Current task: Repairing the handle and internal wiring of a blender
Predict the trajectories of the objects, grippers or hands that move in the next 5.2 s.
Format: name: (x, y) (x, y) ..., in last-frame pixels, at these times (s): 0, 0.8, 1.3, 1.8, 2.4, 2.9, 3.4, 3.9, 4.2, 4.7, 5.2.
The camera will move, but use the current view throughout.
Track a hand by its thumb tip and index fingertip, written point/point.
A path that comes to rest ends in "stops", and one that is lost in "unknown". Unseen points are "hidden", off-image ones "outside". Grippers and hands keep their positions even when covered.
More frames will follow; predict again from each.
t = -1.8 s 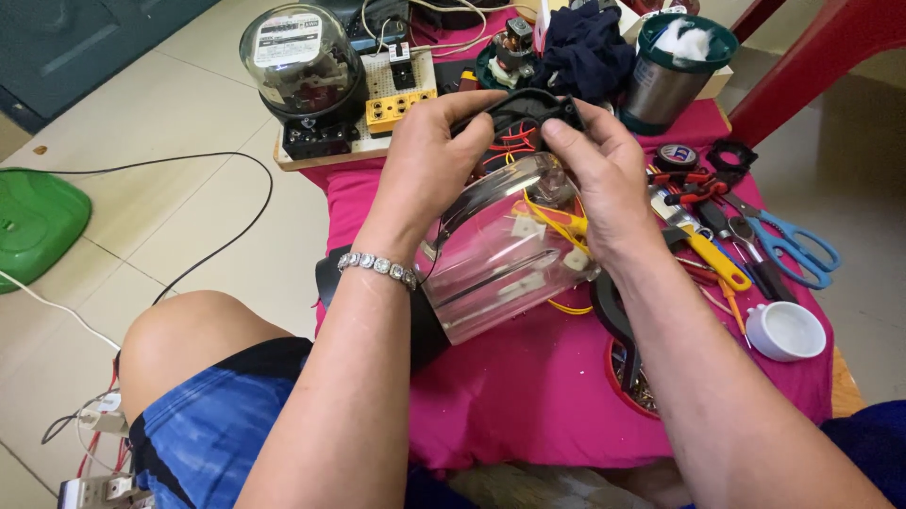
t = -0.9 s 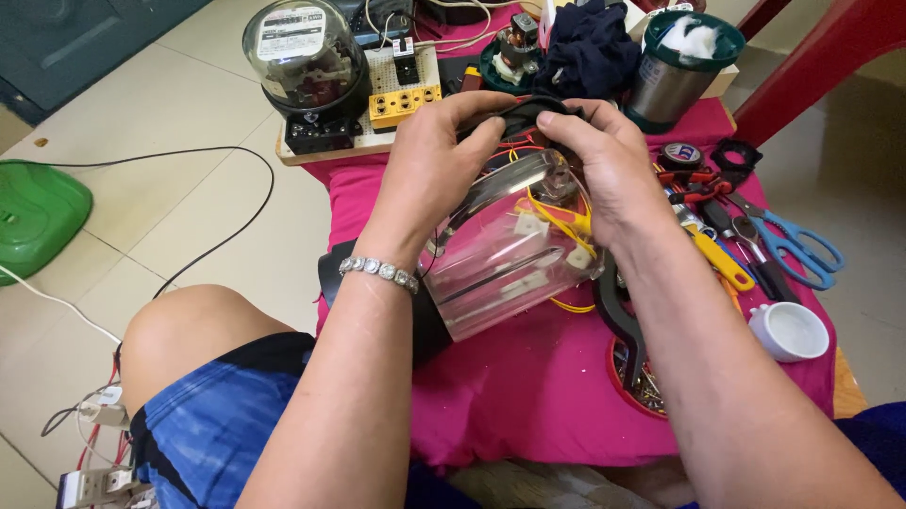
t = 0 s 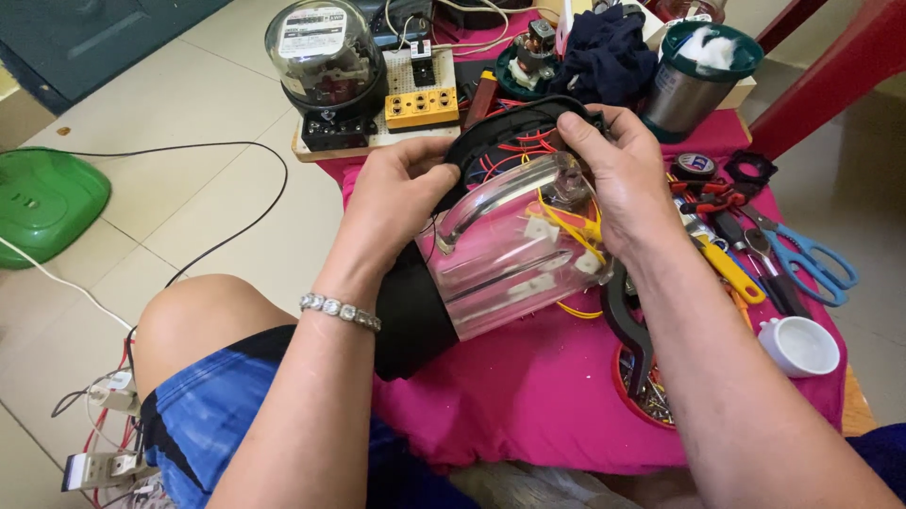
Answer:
black plastic handle half-shell: (510, 119) (494, 125) (499, 147) (499, 149) (500, 152) (489, 155) (487, 152) (490, 152) (496, 150) stops
flathead screwdriver with purple handle: hidden hidden hidden hidden hidden hidden hidden hidden (700, 291) (709, 300) (689, 313)
left hand: (458, 176)/(464, 143) (431, 168)/(438, 123) (442, 194)/(449, 148) (444, 199)/(450, 152) (440, 205)/(444, 164) (438, 200)/(447, 157) (447, 197)/(443, 158) (445, 190)/(438, 164) stops
right hand: (560, 118)/(575, 109) (576, 133)/(569, 95) (562, 196)/(565, 123) (561, 198)/(568, 133) (583, 183)/(572, 109) (524, 159)/(520, 137) (531, 158)/(520, 131) (535, 159)/(524, 130) (662, 213)/(665, 209) (701, 318)/(716, 309) (675, 277)/(641, 266)

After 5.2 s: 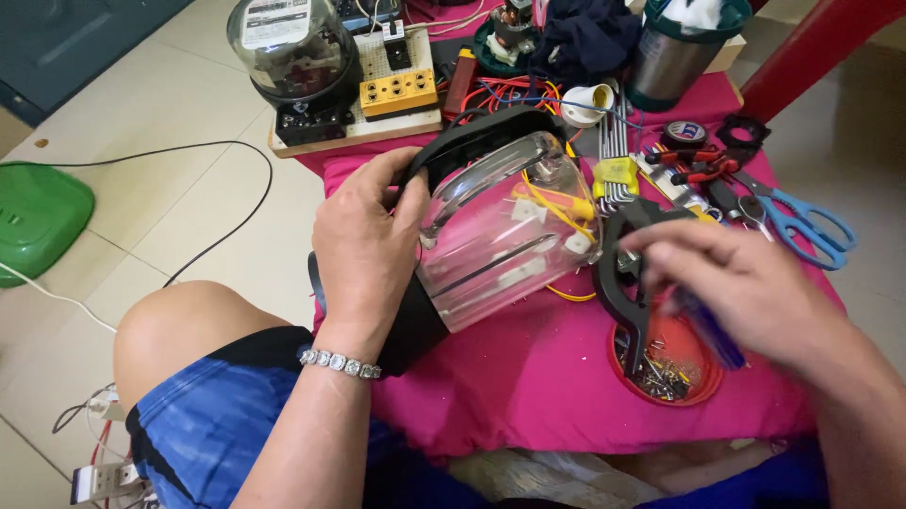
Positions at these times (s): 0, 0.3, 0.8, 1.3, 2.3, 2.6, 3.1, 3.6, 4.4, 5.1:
flathead screwdriver with purple handle: (677, 294) (594, 268) (609, 248) (611, 265) (645, 258) (623, 252) (608, 245) (588, 247) (592, 251) (599, 251)
right hand: (663, 258)/(628, 248) (588, 267)/(557, 241) (608, 251)/(571, 221) (608, 258)/(568, 244) (631, 224)/(602, 213) (601, 212)/(567, 189) (582, 197)/(550, 184) (559, 202)/(524, 196) stops

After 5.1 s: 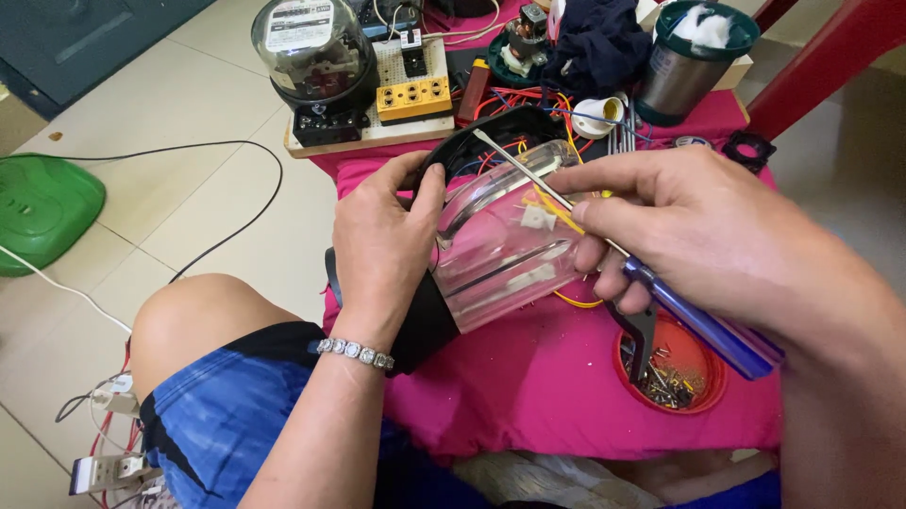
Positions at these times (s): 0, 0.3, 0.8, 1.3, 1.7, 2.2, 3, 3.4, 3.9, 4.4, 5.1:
flathead screwdriver with purple handle: (620, 253) (607, 256) (616, 262) (612, 253) (584, 259) (594, 268) (645, 250) (638, 235) (603, 241) (584, 253) (673, 234)
right hand: (582, 211)/(545, 200) (570, 216)/(532, 207) (577, 214)/(537, 207) (581, 209)/(541, 197) (549, 218)/(511, 212) (560, 224)/(520, 214) (618, 206)/(578, 196) (611, 195)/(569, 184) (566, 196)/(528, 180) (552, 208)/(510, 198) (626, 191)/(583, 186)

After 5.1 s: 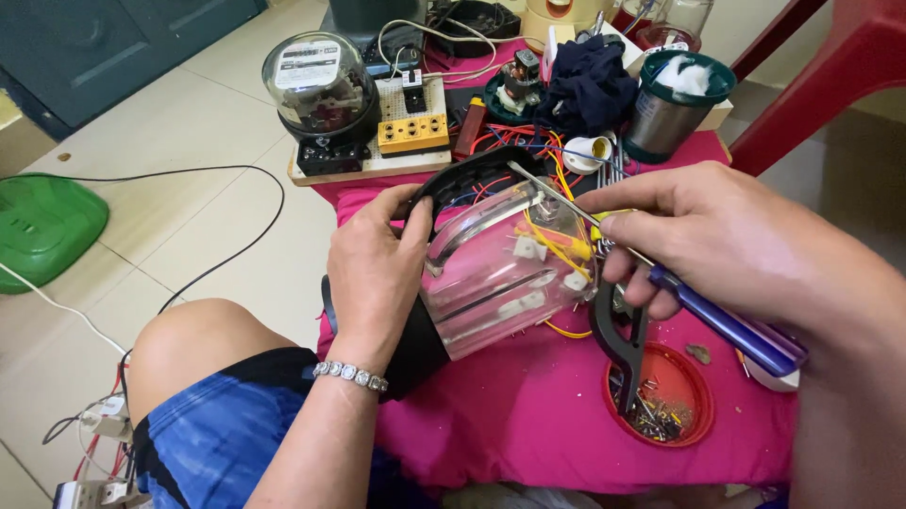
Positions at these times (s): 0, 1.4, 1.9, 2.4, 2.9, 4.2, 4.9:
black plastic handle half-shell: (470, 170) (481, 165) (477, 159) (480, 154) (478, 151) stops
flathead screwdriver with purple handle: (651, 266) (642, 364) stops
left hand: (422, 205)/(417, 192) (422, 207)/(425, 192) (421, 203)/(424, 188) (418, 200)/(419, 186) (411, 203)/(416, 182) (417, 218)/(424, 168) (421, 225)/(424, 167)
right hand: (612, 225)/(573, 219) (582, 187)/(580, 172) (565, 207)/(559, 189) (560, 196)/(551, 184) (555, 176)/(540, 174) (541, 165)/(527, 181) (532, 163)/(537, 138)

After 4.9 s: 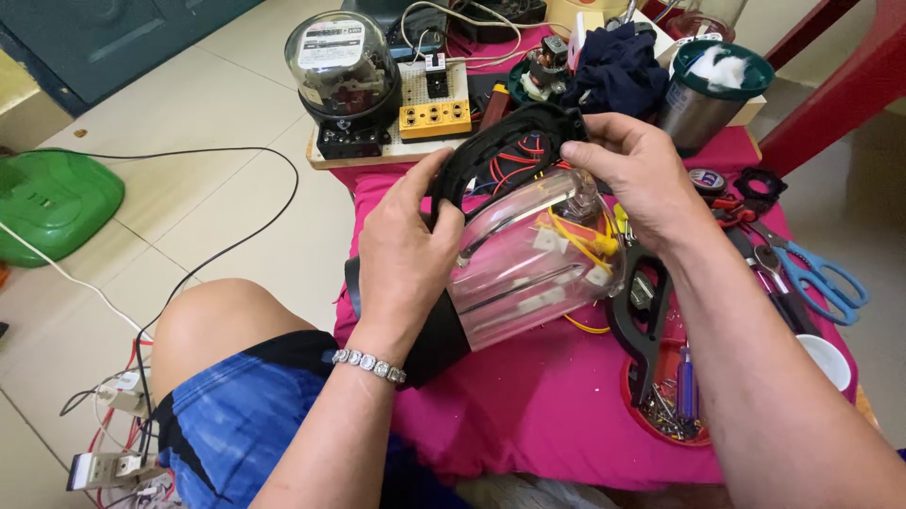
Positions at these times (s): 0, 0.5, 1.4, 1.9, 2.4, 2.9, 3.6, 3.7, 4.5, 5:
black plastic handle half-shell: (501, 133) (504, 136) (500, 131) (493, 115) (488, 113) (495, 118) (510, 110) stops
left hand: (447, 211)/(452, 151) (441, 217)/(451, 147) (439, 217)/(450, 143) (428, 209)/(429, 137) (425, 208)/(426, 131) (431, 213)/(434, 137) (449, 196)/(439, 146) (450, 197)/(442, 151) (449, 199)/(438, 171) (448, 199)/(438, 170)
right hand: (560, 151)/(566, 125) (578, 132)/(565, 103) (577, 111)/(568, 97) (575, 129)/(572, 125) (552, 125)/(550, 127) (548, 130)/(550, 106) (575, 120)/(578, 106) (573, 120)/(578, 106) (584, 129)/(581, 103) (591, 122)/(582, 101)

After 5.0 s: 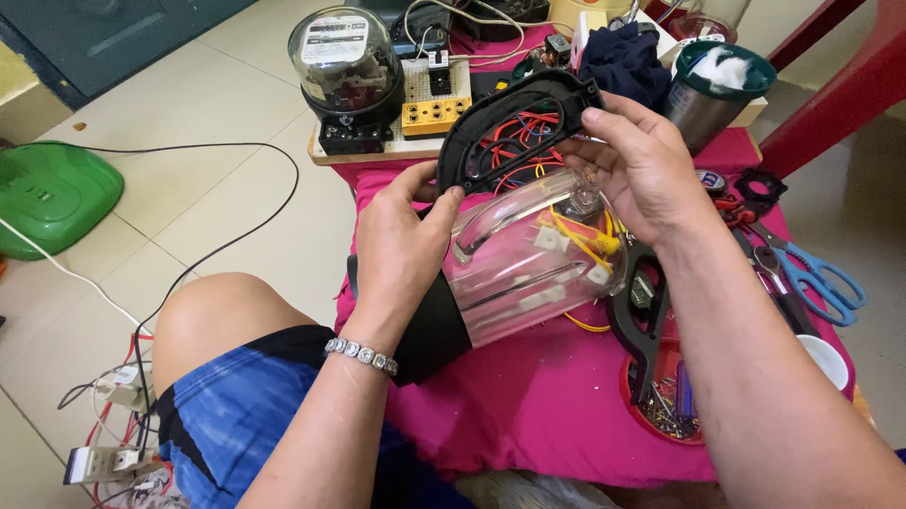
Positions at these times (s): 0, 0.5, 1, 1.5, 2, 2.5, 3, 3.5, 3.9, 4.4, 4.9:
black plastic handle half-shell: (512, 110) (518, 118) (517, 125) (515, 106) (511, 108) (522, 115) (525, 122) (532, 124) (530, 123) (519, 135) (508, 146)
left hand: (452, 197)/(442, 168) (457, 203)/(448, 173) (458, 205)/(450, 170) (452, 197)/(444, 166) (450, 196)/(458, 190) (456, 204)/(457, 185) (463, 206)/(453, 173) (467, 211)/(488, 146) (466, 212)/(479, 147) (450, 209)/(460, 160) (435, 224)/(429, 163)
right hand: (595, 121)/(586, 100) (588, 137)/(592, 87) (591, 149)/(589, 94) (595, 119)/(596, 70) (596, 113)/(595, 72) (593, 128)/(592, 85) (597, 123)/(600, 99) (603, 125)/(614, 100) (601, 126)/(612, 99) (588, 151)/(598, 121) (583, 162)/(571, 113)

